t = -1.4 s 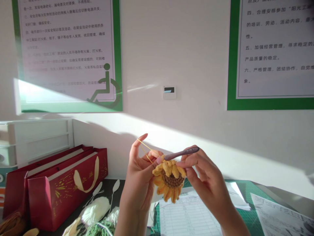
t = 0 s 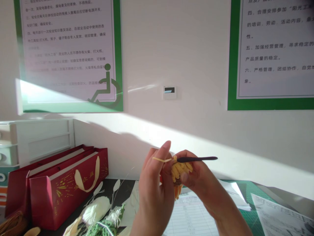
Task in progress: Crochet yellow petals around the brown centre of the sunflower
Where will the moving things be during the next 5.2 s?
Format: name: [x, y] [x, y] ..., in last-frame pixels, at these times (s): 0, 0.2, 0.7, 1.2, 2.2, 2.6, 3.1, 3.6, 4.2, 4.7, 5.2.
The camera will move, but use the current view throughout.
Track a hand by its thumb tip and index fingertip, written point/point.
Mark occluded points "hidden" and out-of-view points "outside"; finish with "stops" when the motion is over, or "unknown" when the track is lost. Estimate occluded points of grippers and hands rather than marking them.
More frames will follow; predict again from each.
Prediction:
yellow and brown crocheted sunflower: [179, 173] [182, 173] [176, 171] [174, 170] [175, 177] [177, 174] [177, 173] [173, 175] [187, 172] [180, 172] [176, 175]
dark-handled crochet hook: [193, 159] [192, 156] [194, 158] [205, 162] [205, 161] [212, 163] [209, 168] [214, 183] [220, 169] [210, 165] [207, 189]
left hand: [170, 164]/[169, 143] [174, 168]/[182, 149] [169, 162]/[167, 143] [180, 162]/[148, 130] [138, 146]/[133, 174] [161, 155]/[151, 128] [186, 164]/[140, 128] [168, 157]/[152, 134] [194, 170]/[152, 142] [190, 166]/[143, 130] [187, 165]/[149, 135]
right hand: [177, 172]/[175, 164] [171, 177]/[174, 165] [184, 158]/[178, 155] [186, 159]/[189, 158] [188, 160]/[190, 161] [193, 160]/[195, 160] [189, 165]/[191, 167] [186, 168]/[185, 171] [201, 161]/[206, 163] [196, 163]/[198, 165] [193, 173]/[194, 172]

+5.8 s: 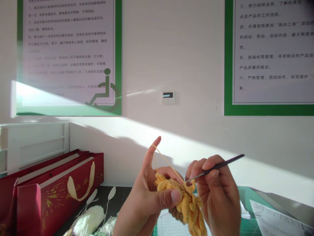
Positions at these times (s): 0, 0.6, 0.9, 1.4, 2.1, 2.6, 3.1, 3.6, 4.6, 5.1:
yellow and brown crocheted sunflower: [184, 203] [173, 185] [183, 201] [180, 196] [178, 207] [180, 204] [178, 198] [178, 212] [177, 212] [180, 216]
dark-handled crochet hook: [214, 168] [206, 198] [216, 174] [209, 175] [206, 171] [225, 200] [206, 175] [224, 172] [204, 169] [237, 204]
left hand: [184, 190]/[158, 140] [186, 178]/[151, 142] [183, 186]/[160, 145] [185, 188]/[155, 141] [178, 190]/[172, 149] [182, 187]/[174, 151] [184, 188]/[166, 145] [178, 194]/[181, 156] [180, 201]/[179, 157] [179, 206]/[185, 163]
right hand: [213, 168]/[208, 173] [191, 181]/[188, 183] [206, 174]/[200, 176] [197, 172]/[196, 176] [209, 164]/[204, 173] [195, 183]/[195, 181] [192, 171]/[193, 175] [217, 172]/[212, 176] [207, 162]/[205, 178] [206, 186]/[207, 185]

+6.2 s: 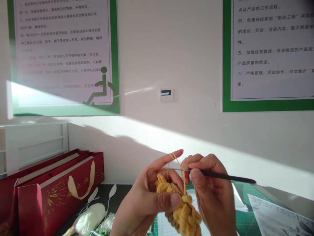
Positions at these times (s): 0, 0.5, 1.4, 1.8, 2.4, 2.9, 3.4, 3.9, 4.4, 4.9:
yellow and brown crocheted sunflower: [181, 208] [180, 207] [166, 209] [174, 199] [167, 207] [173, 196] [175, 202] [175, 200] [165, 211] [172, 206]
dark-handled crochet hook: [213, 174] [206, 170] [218, 165] [213, 178] [225, 165] [198, 167] [206, 166] [200, 201] [213, 161] [194, 165]
left hand: [185, 201]/[181, 153] [184, 198]/[179, 153] [166, 206]/[181, 162] [186, 194]/[175, 151] [171, 206]/[181, 161] [181, 195]/[179, 157] [187, 187]/[180, 159] [186, 177]/[177, 158] [178, 196]/[181, 173] [184, 184]/[173, 176]
right hand: [193, 171]/[194, 173] [198, 166]/[198, 178] [217, 163]/[210, 171] [187, 170]/[191, 175] [211, 165]/[208, 168] [188, 165]/[188, 170] [192, 166]/[192, 165] [185, 178]/[186, 173] [209, 159]/[204, 166] [183, 166]/[182, 169]

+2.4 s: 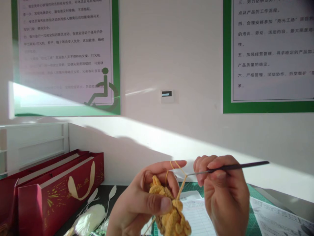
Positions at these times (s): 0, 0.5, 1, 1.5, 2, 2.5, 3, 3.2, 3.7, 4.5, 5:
yellow and brown crocheted sunflower: [169, 210] [175, 198] [178, 205] [177, 202] [168, 213] [174, 208] [172, 202] [173, 198] [169, 202] [168, 205] [170, 205]
dark-handled crochet hook: [228, 168] [200, 169] [208, 168] [202, 204] [215, 163] [196, 167] [201, 163] [202, 164] [201, 165] [214, 163] [221, 174]
left hand: [174, 208]/[183, 163] [184, 197]/[181, 159] [189, 190]/[182, 161] [188, 179]/[179, 160] [180, 198]/[183, 175] [186, 187]/[175, 178] [184, 177]/[171, 150] [183, 173]/[170, 150] [179, 174]/[166, 150] [181, 178]/[170, 154] [182, 178]/[171, 155]
right hand: [213, 167]/[210, 171] [190, 167]/[190, 172] [194, 168]/[194, 168] [187, 180]/[188, 176] [211, 162]/[206, 168] [185, 169]/[184, 171] [186, 163]/[186, 165] [186, 164]/[185, 165] [185, 165]/[185, 165] [201, 166]/[197, 167] [196, 174]/[195, 173]

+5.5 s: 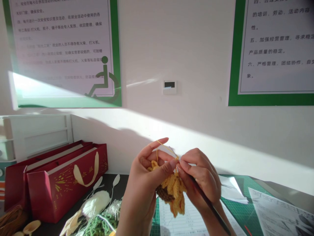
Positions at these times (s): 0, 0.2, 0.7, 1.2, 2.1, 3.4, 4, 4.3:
yellow and brown crocheted sunflower: [171, 188] [170, 187] [171, 190] [173, 197] [171, 193] [171, 190] [167, 183] [168, 186]
dark-handled crochet hook: [202, 194] [223, 171] [197, 153] [205, 201] [201, 151] [234, 178] [219, 164] [194, 151]
left hand: [181, 160]/[167, 139] [180, 159]/[165, 138] [183, 162]/[174, 143] [183, 164]/[176, 143] [185, 166]/[176, 145] [183, 163]/[174, 145] [178, 160]/[169, 143] [181, 163]/[173, 148]
right hand: [179, 168]/[179, 171] [191, 162]/[190, 161] [188, 149]/[189, 159] [183, 168]/[182, 168] [191, 153]/[188, 155] [197, 168]/[196, 168] [194, 159]/[192, 159] [191, 147]/[189, 157]

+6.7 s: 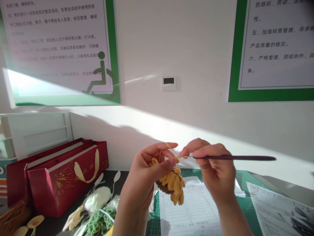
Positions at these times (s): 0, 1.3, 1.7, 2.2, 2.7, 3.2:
yellow and brown crocheted sunflower: [170, 182] [168, 181] [171, 180] [169, 198] [172, 180] [169, 181]
dark-handled crochet hook: [227, 157] [193, 146] [195, 192] [208, 149] [204, 155] [209, 145]
left hand: [181, 158]/[176, 147] [178, 158]/[173, 147] [180, 157]/[173, 142] [178, 169]/[179, 157] [182, 160]/[176, 145] [179, 162]/[174, 153]
right hand: [198, 158]/[195, 158] [189, 142]/[189, 154] [182, 161]/[178, 170] [206, 146]/[203, 154] [186, 152]/[187, 153] [201, 148]/[198, 149]

